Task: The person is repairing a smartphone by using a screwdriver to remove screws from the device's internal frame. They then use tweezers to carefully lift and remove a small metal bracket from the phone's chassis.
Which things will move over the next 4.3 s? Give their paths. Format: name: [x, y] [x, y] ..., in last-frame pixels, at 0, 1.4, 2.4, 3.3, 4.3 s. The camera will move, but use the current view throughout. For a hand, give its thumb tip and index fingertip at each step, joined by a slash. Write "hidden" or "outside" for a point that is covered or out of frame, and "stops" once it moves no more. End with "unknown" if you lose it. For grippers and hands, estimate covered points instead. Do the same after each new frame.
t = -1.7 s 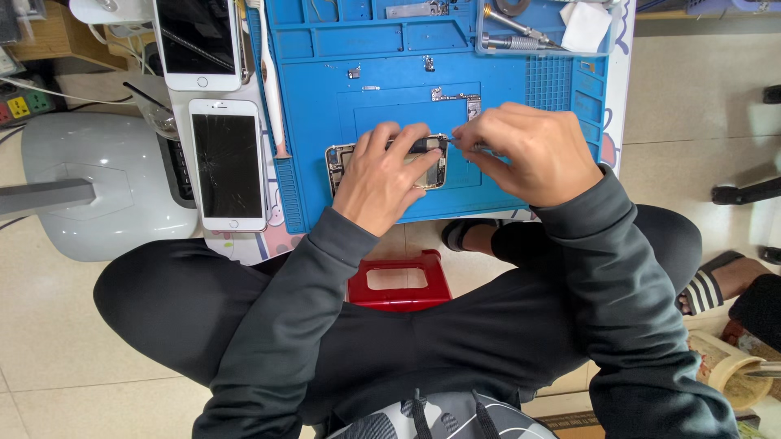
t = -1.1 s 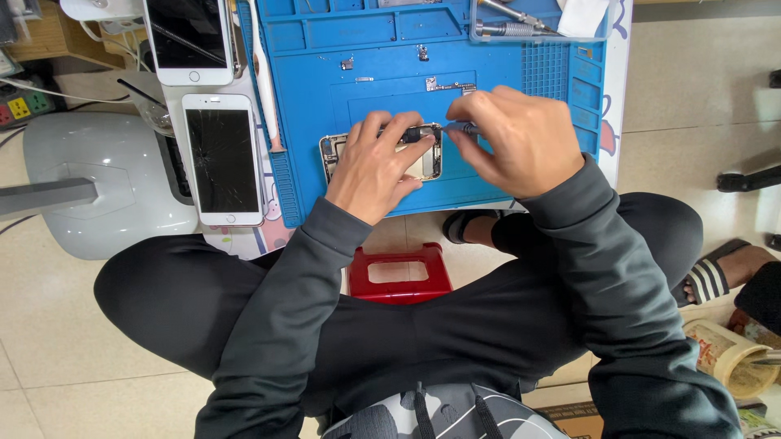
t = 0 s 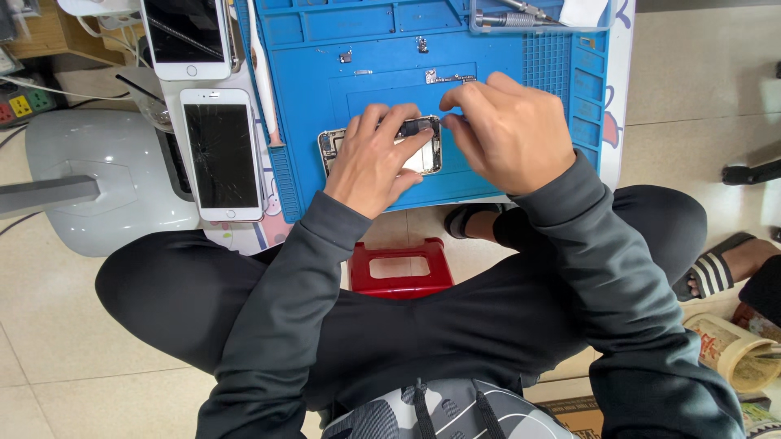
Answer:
silver precision screwdriver: hidden [497, 103] [516, 77] [495, 80] [461, 101]
right hand: [451, 112]/[453, 106] [469, 97]/[492, 77] [497, 68]/[516, 69] [492, 59]/[494, 71] [458, 85]/[456, 93]

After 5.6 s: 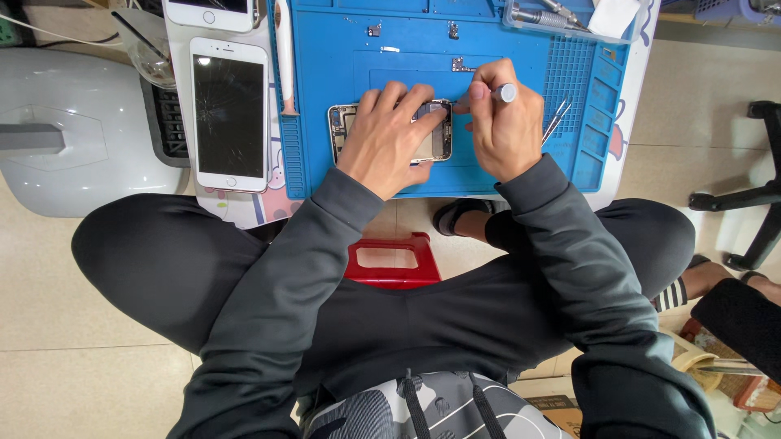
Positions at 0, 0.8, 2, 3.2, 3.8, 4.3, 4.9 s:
silver precision screwdriver: [484, 99] [487, 99] [480, 101] [478, 84] [461, 93] [456, 96] [455, 96]
left hand: [425, 160]/[438, 114] [426, 161]/[439, 114] [426, 157]/[437, 114] [420, 163]/[421, 99] [401, 161]/[393, 104] stops
right hand: [479, 84]/[475, 92] [478, 85]/[476, 91] [468, 88]/[470, 97] [442, 87]/[471, 45] [464, 79]/[455, 69] [464, 79]/[452, 74] [450, 77]/[458, 69]

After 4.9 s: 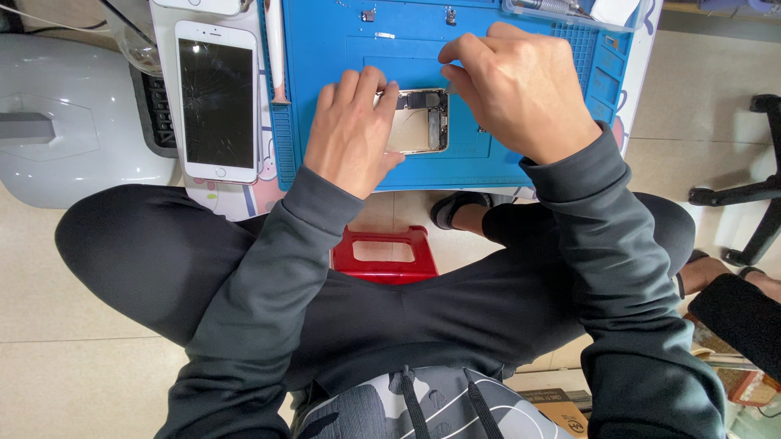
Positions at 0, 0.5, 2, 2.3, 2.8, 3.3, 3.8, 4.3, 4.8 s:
silver precision screwdriver: [453, 85] hidden [492, 79] [494, 81] [501, 79] [507, 81] stops
left hand: [397, 155]/[389, 92] [398, 154]/[391, 92] [386, 158]/[391, 90] [386, 154]/[408, 95] [384, 147]/[402, 118] [376, 124]/[415, 116] [379, 138]/[404, 112] [379, 144]/[400, 107] [379, 146]/[399, 108]
right hand: [448, 65]/[457, 56] [454, 62]/[453, 47] [477, 82]/[481, 52] [485, 82]/[491, 70] [484, 75]/[495, 64] [491, 76]/[497, 74] [486, 92]/[493, 81] stops

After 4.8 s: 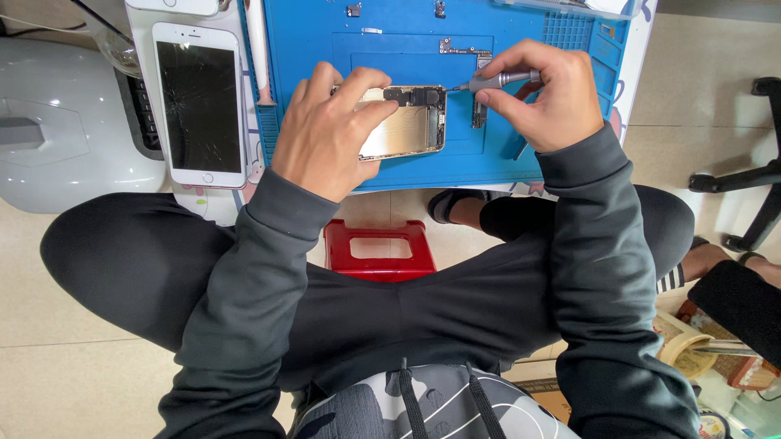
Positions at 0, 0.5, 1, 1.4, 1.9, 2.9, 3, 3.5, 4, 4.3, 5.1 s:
silver precision screwdriver: [495, 80] [497, 80] [493, 81] [483, 74] [480, 75] [480, 74] [477, 77] [463, 82] [460, 82] [460, 82] [475, 78]
left hand: [368, 147]/[388, 108] [366, 145]/[388, 109] [368, 148]/[388, 106] [370, 150]/[389, 104] [372, 154]/[397, 104] [380, 162]/[404, 100] [381, 162]/[404, 100] [381, 162]/[404, 100] [381, 164]/[403, 99] [380, 164]/[404, 102] [379, 162]/[394, 83]
right hand: [478, 90]/[484, 74] [479, 87]/[486, 71] [474, 88]/[483, 72] [479, 90]/[479, 55] [476, 83]/[476, 60] [466, 74]/[469, 43] [481, 85]/[467, 60] [467, 68]/[460, 49] [461, 60]/[464, 45] [463, 59]/[458, 44] [450, 72]/[464, 55]

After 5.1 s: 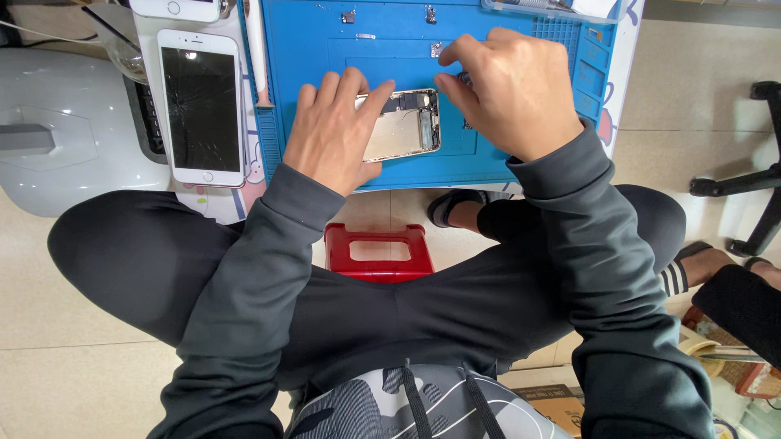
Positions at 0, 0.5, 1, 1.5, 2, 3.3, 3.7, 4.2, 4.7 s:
silver precision screwdriver: [464, 79] [461, 83] [460, 82] [470, 87] [561, 63] [576, 81] [595, 40] outside outside
left hand: [374, 162]/[386, 85] [388, 167]/[385, 86] [396, 169]/[385, 87] [392, 165]/[386, 88] [391, 164]/[392, 90] [408, 169]/[406, 86] [435, 153]/[441, 107] stops
right hand: [440, 74]/[452, 57] [436, 74]/[458, 65] [436, 74]/[455, 64] [449, 78]/[449, 59] [557, 36]/[573, 29] [552, 66]/[571, 76] [575, 32]/[584, 40] outside [575, 56]/[556, 47]

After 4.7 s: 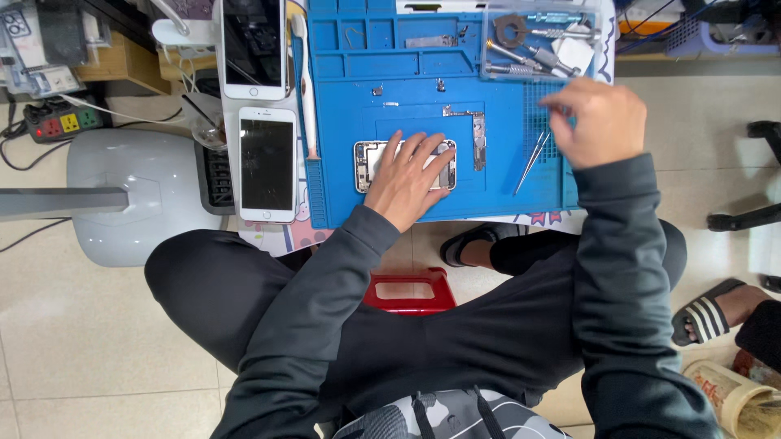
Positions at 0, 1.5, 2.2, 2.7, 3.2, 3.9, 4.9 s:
metal tweezers: [532, 161] [565, 112] [547, 123] [538, 123] [539, 123] [540, 122] [491, 147]
left hand: [449, 190]/[451, 149] [442, 189]/[449, 148] [443, 188]/[441, 150] [442, 188]/[440, 149] [442, 189]/[441, 149] [442, 190]/[441, 149] [430, 191]/[433, 154]
right hand: [557, 108]/[541, 102] [542, 120]/[551, 122] [532, 114]/[536, 118] [527, 116]/[531, 118] [529, 117]/[531, 116] [527, 116]/[530, 116] [470, 143]/[468, 144]

